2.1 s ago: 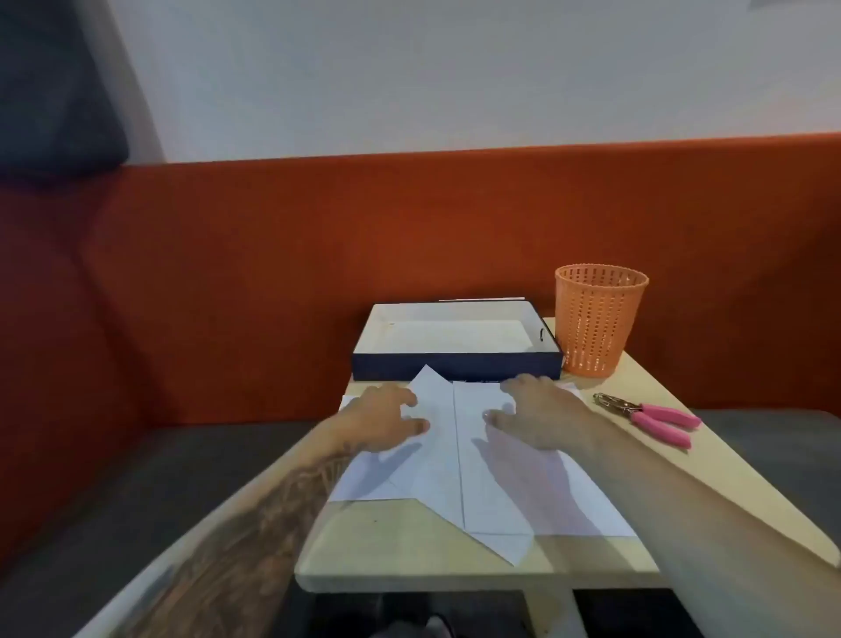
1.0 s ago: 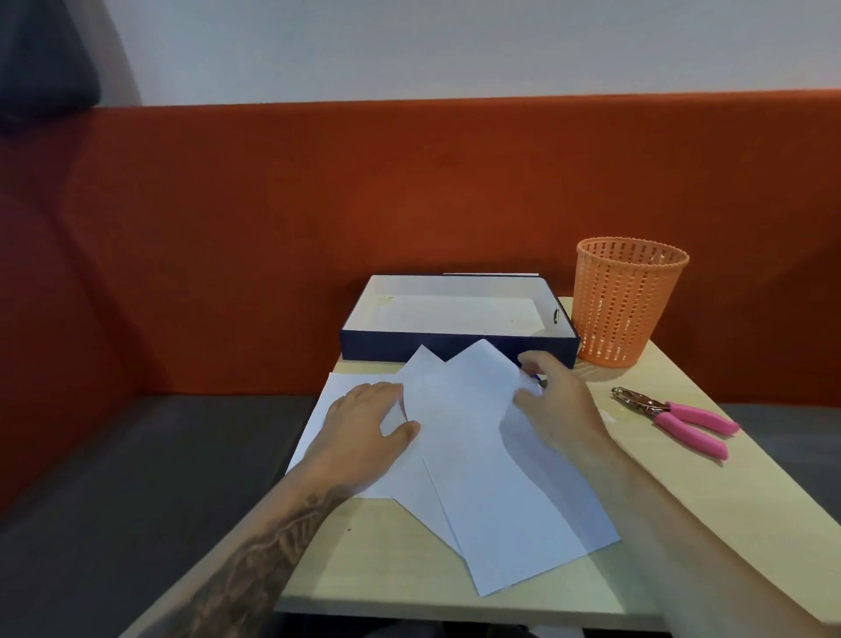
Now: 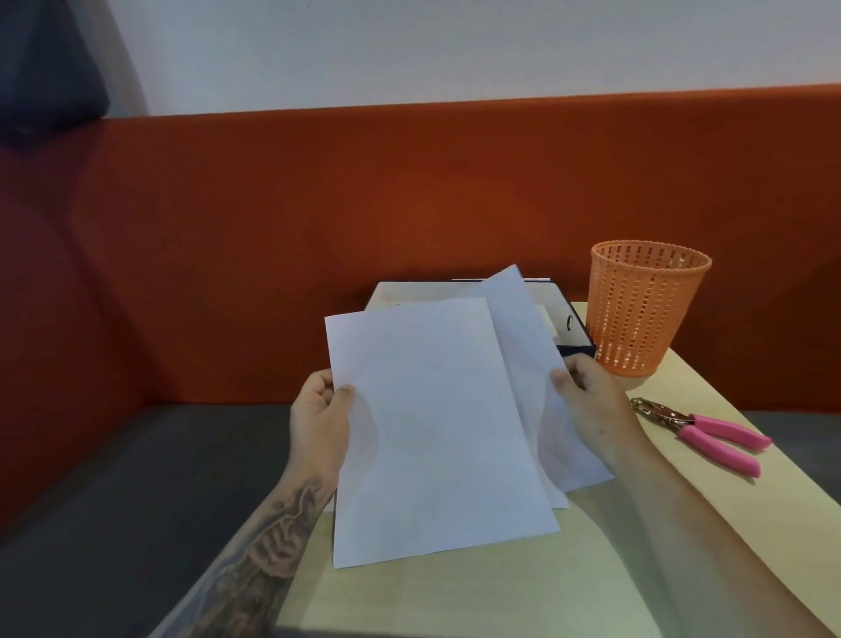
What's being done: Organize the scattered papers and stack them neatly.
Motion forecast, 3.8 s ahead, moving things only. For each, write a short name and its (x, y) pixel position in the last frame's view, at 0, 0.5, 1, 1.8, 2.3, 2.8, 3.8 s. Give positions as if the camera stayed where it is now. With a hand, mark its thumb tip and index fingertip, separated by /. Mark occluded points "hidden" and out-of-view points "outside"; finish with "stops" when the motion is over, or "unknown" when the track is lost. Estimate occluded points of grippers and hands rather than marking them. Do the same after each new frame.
stack of white paper sheets: (444, 424) (432, 411) (406, 404) (411, 408) (429, 445) (430, 395) (476, 343)
left hand: (348, 384)/(356, 379) (351, 378)/(345, 367) (333, 378)/(336, 372) (332, 377)/(335, 374) (363, 392)/(365, 382) (342, 377)/(348, 379) (397, 309)/(399, 305)
right hand: (556, 369)/(548, 381) (495, 385)/(488, 384) (496, 415)/(499, 391) (555, 391)/(540, 383) (529, 412)/(521, 411) (525, 396)/(526, 387) (544, 347)/(544, 314)

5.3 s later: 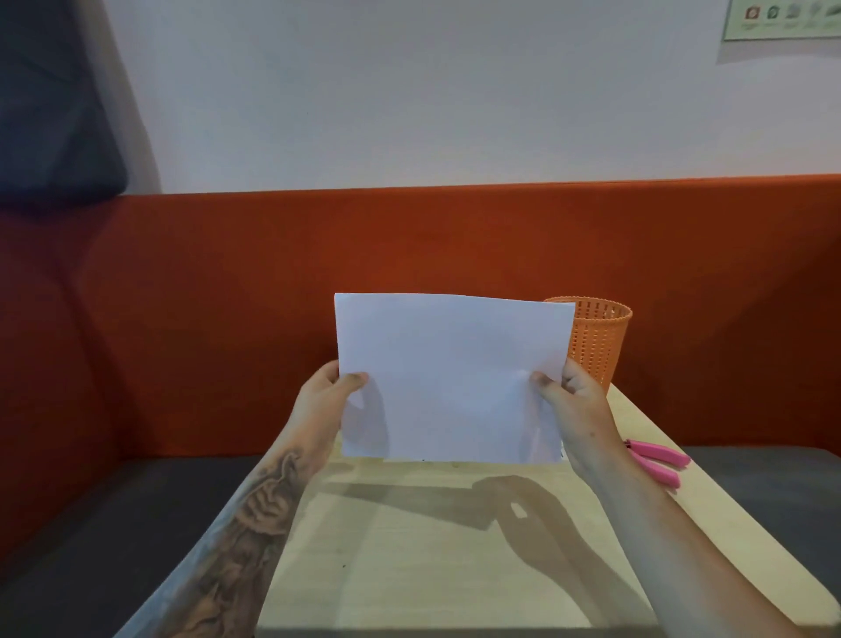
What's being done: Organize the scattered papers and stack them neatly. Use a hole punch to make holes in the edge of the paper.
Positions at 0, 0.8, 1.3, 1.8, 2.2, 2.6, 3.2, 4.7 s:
stack of white paper sheets: (453, 379) (459, 376) (437, 357) (403, 364) (394, 364) (379, 351) (354, 352) (364, 345)
pink-handled hole punch: (648, 460) (648, 460) (648, 460) (648, 460) (591, 429) (514, 420) (470, 423) (469, 443)
left hand: (361, 377)/(362, 368) (361, 377)/(358, 375) (442, 398)/(440, 405) (415, 400)/(414, 411) (407, 402)/(409, 416) (395, 390)/(398, 398) (377, 387)/(380, 391) (384, 385)/(385, 386)
right hand: (537, 373)/(528, 354) (530, 411)/(518, 409) (494, 414)/(482, 409) (586, 432)/(599, 409) (587, 435)/(594, 436) (539, 399)/(505, 440) (487, 407)/(466, 456) (475, 438)/(480, 469)

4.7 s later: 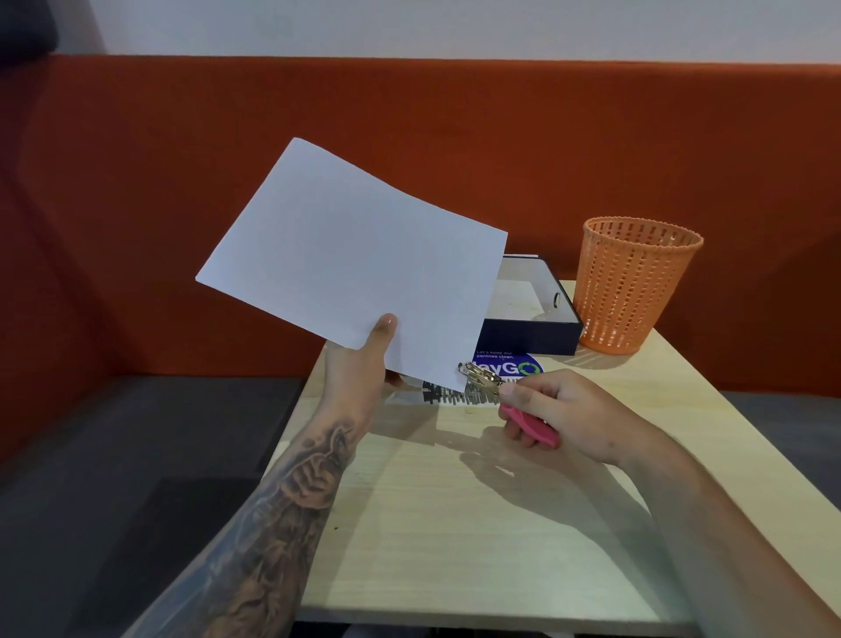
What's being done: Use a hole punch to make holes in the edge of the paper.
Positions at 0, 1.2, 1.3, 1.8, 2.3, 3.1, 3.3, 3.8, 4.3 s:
stack of white paper sheets: (364, 263) (386, 285) (386, 286) (387, 291) (390, 294) (367, 274) (370, 269) (382, 264) (388, 267)
pink-handled hole punch: (510, 404) (513, 421) (513, 421) (511, 421) (511, 423) (501, 394) (505, 385) (524, 377) (529, 373)
left hand: (388, 314)/(390, 316) (403, 333)/(408, 348) (404, 334)/(407, 351) (405, 337)/(409, 348) (406, 339)/(408, 349) (389, 320)/(387, 327) (391, 319)/(389, 322) (397, 323)/(392, 314) (402, 326)/(399, 326)
right hand: (499, 383)/(501, 419) (489, 388)/(513, 441) (486, 390)/(512, 441) (487, 393)/(515, 440) (485, 396)/(518, 444) (488, 366)/(505, 412) (493, 362)/(505, 402) (511, 359)/(517, 394) (519, 354)/(520, 390)

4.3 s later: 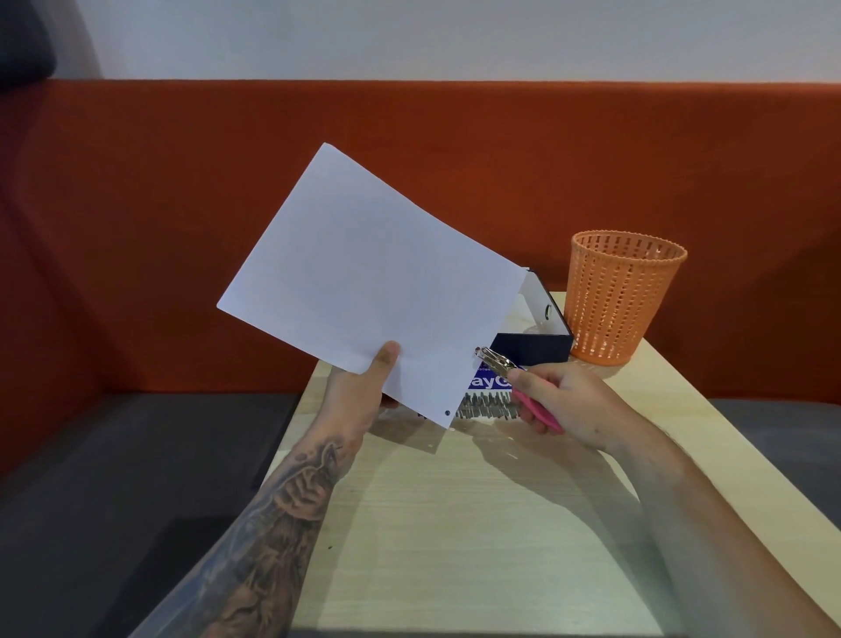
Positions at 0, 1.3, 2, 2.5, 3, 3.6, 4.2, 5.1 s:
stack of white paper sheets: (380, 284) (364, 344) (369, 348) (370, 346) (366, 341) (343, 312) (347, 309) (372, 263)
pink-handled hole punch: (518, 388) (505, 439) (502, 440) (505, 440) (506, 439) (514, 417) (542, 432) (579, 428)
left hand: (394, 342)/(391, 341) (363, 382)/(357, 367) (366, 388)/(369, 383) (367, 388)/(372, 382) (367, 383)/(368, 374) (356, 366)/(354, 357) (363, 363)/(352, 353) (384, 367)/(393, 369)
right hand: (509, 367)/(512, 404) (480, 404)/(511, 457) (477, 409)/(509, 457) (477, 408)/(511, 457) (479, 401)/(503, 460) (499, 384)/(511, 428) (512, 429)/(534, 417) (446, 378)/(448, 388)

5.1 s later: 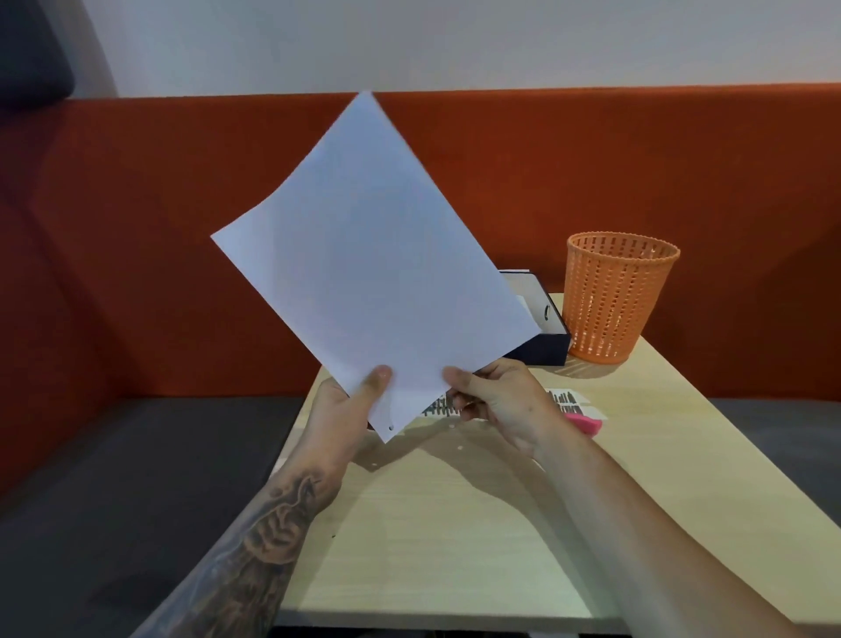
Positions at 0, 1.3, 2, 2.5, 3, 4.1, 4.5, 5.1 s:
stack of white paper sheets: (372, 267) (375, 270) (346, 268) (333, 273) (324, 275) (336, 278) (341, 276) (364, 352)
pink-handled hole punch: (576, 424) (576, 424) (533, 425) (482, 416) (469, 410) (472, 404) (471, 410) (483, 445)
left hand: (385, 366)/(393, 368) (441, 357)/(442, 359) (414, 347)/(419, 366) (401, 348)/(398, 350) (398, 343)/(396, 349) (412, 343)/(415, 357) (414, 347)/(419, 365) (422, 379)/(427, 403)
right hand: (444, 376)/(446, 386) (455, 362)/(449, 365) (514, 433)/(528, 402) (483, 387)/(477, 427) (470, 381)/(459, 423) (472, 373)/(456, 415) (471, 375)/(456, 421) (471, 394)/(469, 456)

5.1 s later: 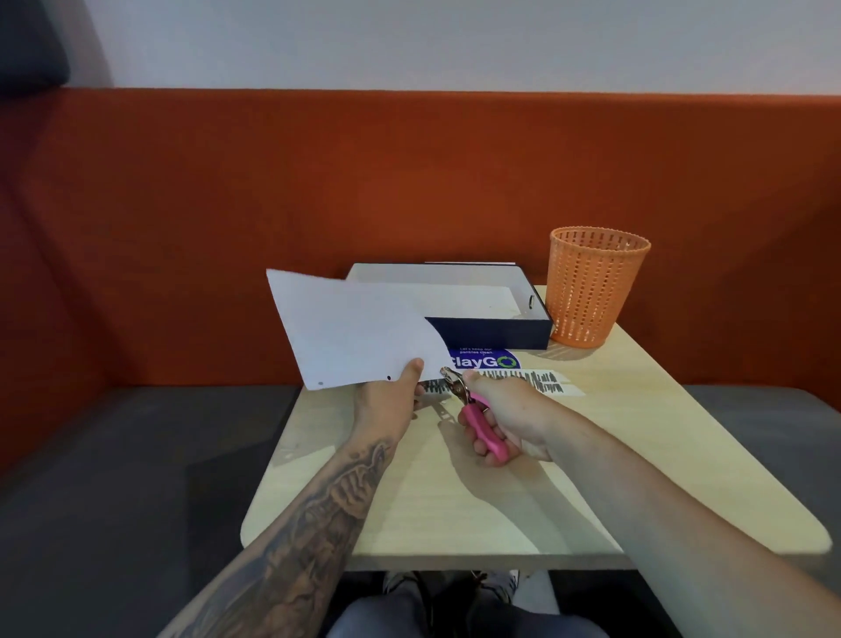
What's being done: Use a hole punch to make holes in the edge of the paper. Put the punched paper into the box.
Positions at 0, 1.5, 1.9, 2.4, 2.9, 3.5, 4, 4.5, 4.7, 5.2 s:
stack of white paper sheets: (364, 333) (380, 339) (387, 338) (415, 327) (436, 295) (446, 261) (443, 254) (466, 256) (463, 275) (451, 294)
pink-handled hole punch: (474, 413) (522, 390) (521, 412) stops
left hand: (418, 358)/(422, 380) (426, 361)/(421, 375) (429, 346)/(433, 383) (446, 350)/(438, 349) (385, 277)/(393, 271) (389, 285)/(398, 275) (364, 264)/(375, 263) (385, 266)/(334, 229) (373, 291)/(351, 276) (378, 327)/(380, 320)
right hand: (462, 370)/(461, 425) (505, 386)/(526, 411) (492, 345)/(503, 363) (467, 318)/(459, 310) (497, 276)/(490, 265) (499, 291)/(490, 273) (511, 261)/(553, 224) (548, 244)/(543, 246) (538, 265)/(538, 272) (518, 329)/(509, 309)

